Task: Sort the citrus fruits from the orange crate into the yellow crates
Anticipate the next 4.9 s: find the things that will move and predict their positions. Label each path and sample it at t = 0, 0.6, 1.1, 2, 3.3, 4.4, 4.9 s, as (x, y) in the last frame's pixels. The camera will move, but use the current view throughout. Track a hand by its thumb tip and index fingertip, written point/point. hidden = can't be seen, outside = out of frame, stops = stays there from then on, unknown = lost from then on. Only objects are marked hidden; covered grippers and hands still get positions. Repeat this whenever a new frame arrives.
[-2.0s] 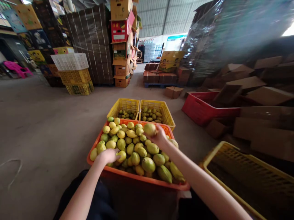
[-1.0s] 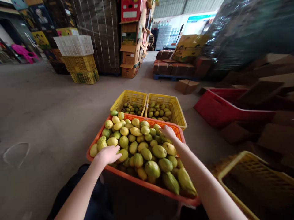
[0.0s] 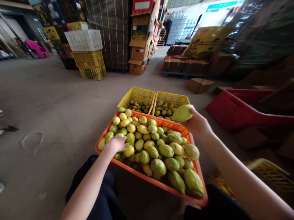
large yellow-green citrus fruit: (182, 114) (204, 166) (228, 173) (197, 161) (181, 154) (189, 151) (187, 153)
small yellow-green citrus fruit: hidden hidden (140, 158) (141, 136) (143, 141) (162, 146) (162, 147)
left hand: (128, 144)/(126, 141) (145, 153)/(141, 149) (148, 158)/(146, 150) (139, 125)/(146, 128) (137, 131)/(144, 131) (164, 153)/(169, 142) (162, 154)/(169, 144)
right hand: (188, 108)/(182, 110) (198, 147)/(191, 148) (217, 149)/(207, 149) (189, 144)/(189, 142) (167, 143)/(169, 143) (171, 147)/(179, 138) (172, 149)/(177, 139)

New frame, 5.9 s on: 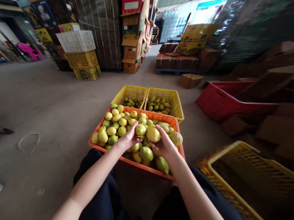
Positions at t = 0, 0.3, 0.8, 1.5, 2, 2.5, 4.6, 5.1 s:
large yellow-green citrus fruit: (153, 134) (154, 132) (158, 134) (155, 137) (154, 137) (154, 138) hidden (149, 139)
small yellow-green citrus fruit: (141, 130) (138, 130) (135, 128) (137, 133) (135, 131) (133, 130) (133, 133) (131, 134)
left hand: (139, 122)/(145, 125) (135, 123)/(140, 123) (135, 121)/(140, 122) (137, 122)/(139, 124) (132, 123)/(136, 122) (130, 124)/(135, 123) (130, 122)/(135, 125) (128, 123)/(133, 128)
right hand: (154, 125)/(151, 131) (153, 126)/(152, 127) (157, 124)/(155, 124) (156, 126)/(152, 127) (153, 129)/(151, 130) (154, 130)/(152, 130) unknown

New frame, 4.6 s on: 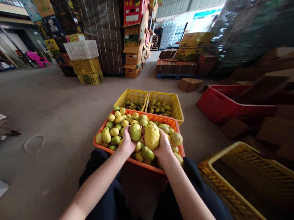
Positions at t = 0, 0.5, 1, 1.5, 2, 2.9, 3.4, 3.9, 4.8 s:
large yellow-green citrus fruit: hidden (150, 136) (151, 136) (150, 136) (159, 126) (158, 129) (155, 134) (160, 134) (157, 124)
small yellow-green citrus fruit: (135, 132) (134, 132) (134, 129) (135, 130) (136, 122) (141, 125) (141, 126) (135, 129) (137, 119)
left hand: (133, 122)/(137, 125) (131, 122)/(135, 127) (131, 123)/(134, 122) (133, 124)/(138, 125) (145, 126)/(134, 116) (149, 133)/(139, 119) (137, 122)/(141, 122) (132, 122)/(141, 126) (133, 112)/(137, 112)

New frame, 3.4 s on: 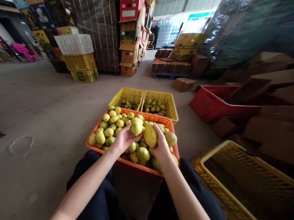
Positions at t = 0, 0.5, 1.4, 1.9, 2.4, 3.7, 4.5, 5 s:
large yellow-green citrus fruit: (150, 135) (155, 135) (152, 125) (150, 123) (147, 124) (151, 129) (153, 135) (157, 144)
small yellow-green citrus fruit: (136, 126) (130, 129) (132, 119) (132, 117) (131, 120) (129, 122) (131, 130) (130, 132)
left hand: (132, 122)/(136, 123) (126, 123)/(136, 126) (128, 112)/(132, 112) (128, 112)/(132, 111) (129, 116)/(132, 113) (125, 117)/(129, 112) (132, 119)/(136, 128) (132, 119)/(132, 131)
right hand: (151, 123)/(150, 124) (158, 128)/(156, 127) (156, 118)/(156, 118) (153, 114)/(151, 115) (150, 117)/(148, 116) (154, 122)/(153, 120) (156, 124)/(148, 128) (157, 130)/(149, 137)

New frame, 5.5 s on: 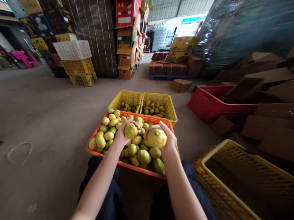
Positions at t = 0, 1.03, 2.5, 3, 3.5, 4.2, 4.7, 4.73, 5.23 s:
small yellow-green citrus fruit: (131, 131) (168, 128) (150, 102) hidden hidden hidden hidden hidden hidden
large green citrus fruit: hidden hidden hidden (159, 131) (156, 118) (157, 135) (160, 135) (160, 136) (156, 135)
small yellow citrus fruit: hidden hidden hidden hidden hidden hidden (132, 150) (132, 150) (133, 133)
left hand: (131, 117)/(131, 125) (147, 154)/(145, 162) unknown
right hand: (156, 121)/(150, 130) (171, 123)/(169, 122) (153, 103)/(152, 106) (154, 133)/(155, 128) (152, 117)/(155, 115) (157, 127)/(158, 129) (160, 128)/(161, 130) (161, 128)/(161, 130) (151, 129)/(155, 128)

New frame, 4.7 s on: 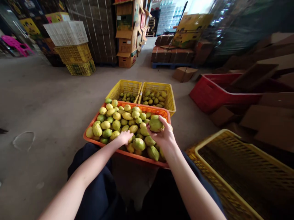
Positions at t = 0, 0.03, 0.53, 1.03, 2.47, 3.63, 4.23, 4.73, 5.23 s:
large green citrus fruit: (156, 124) (156, 124) (152, 124) (136, 117) (147, 112) (139, 118) (138, 117) (138, 117) (140, 117)
small yellow citrus fruit: (129, 138) (129, 138) (128, 122) (117, 115) (128, 114) (126, 118) (125, 118) (126, 113) (127, 115)
left hand: (126, 146)/(132, 136) (126, 146)/(132, 137) (133, 123)/(131, 121) (113, 108)/(118, 108) (126, 105)/(130, 106) (122, 110)/(126, 115) (121, 110)/(129, 113) (121, 107)/(126, 107) (123, 107)/(127, 109)
right hand: (156, 117)/(157, 119) (157, 117)/(157, 119) (147, 117)/(151, 117) (131, 112)/(134, 111) (137, 113)/(144, 111) (137, 115)/(136, 112) unknown

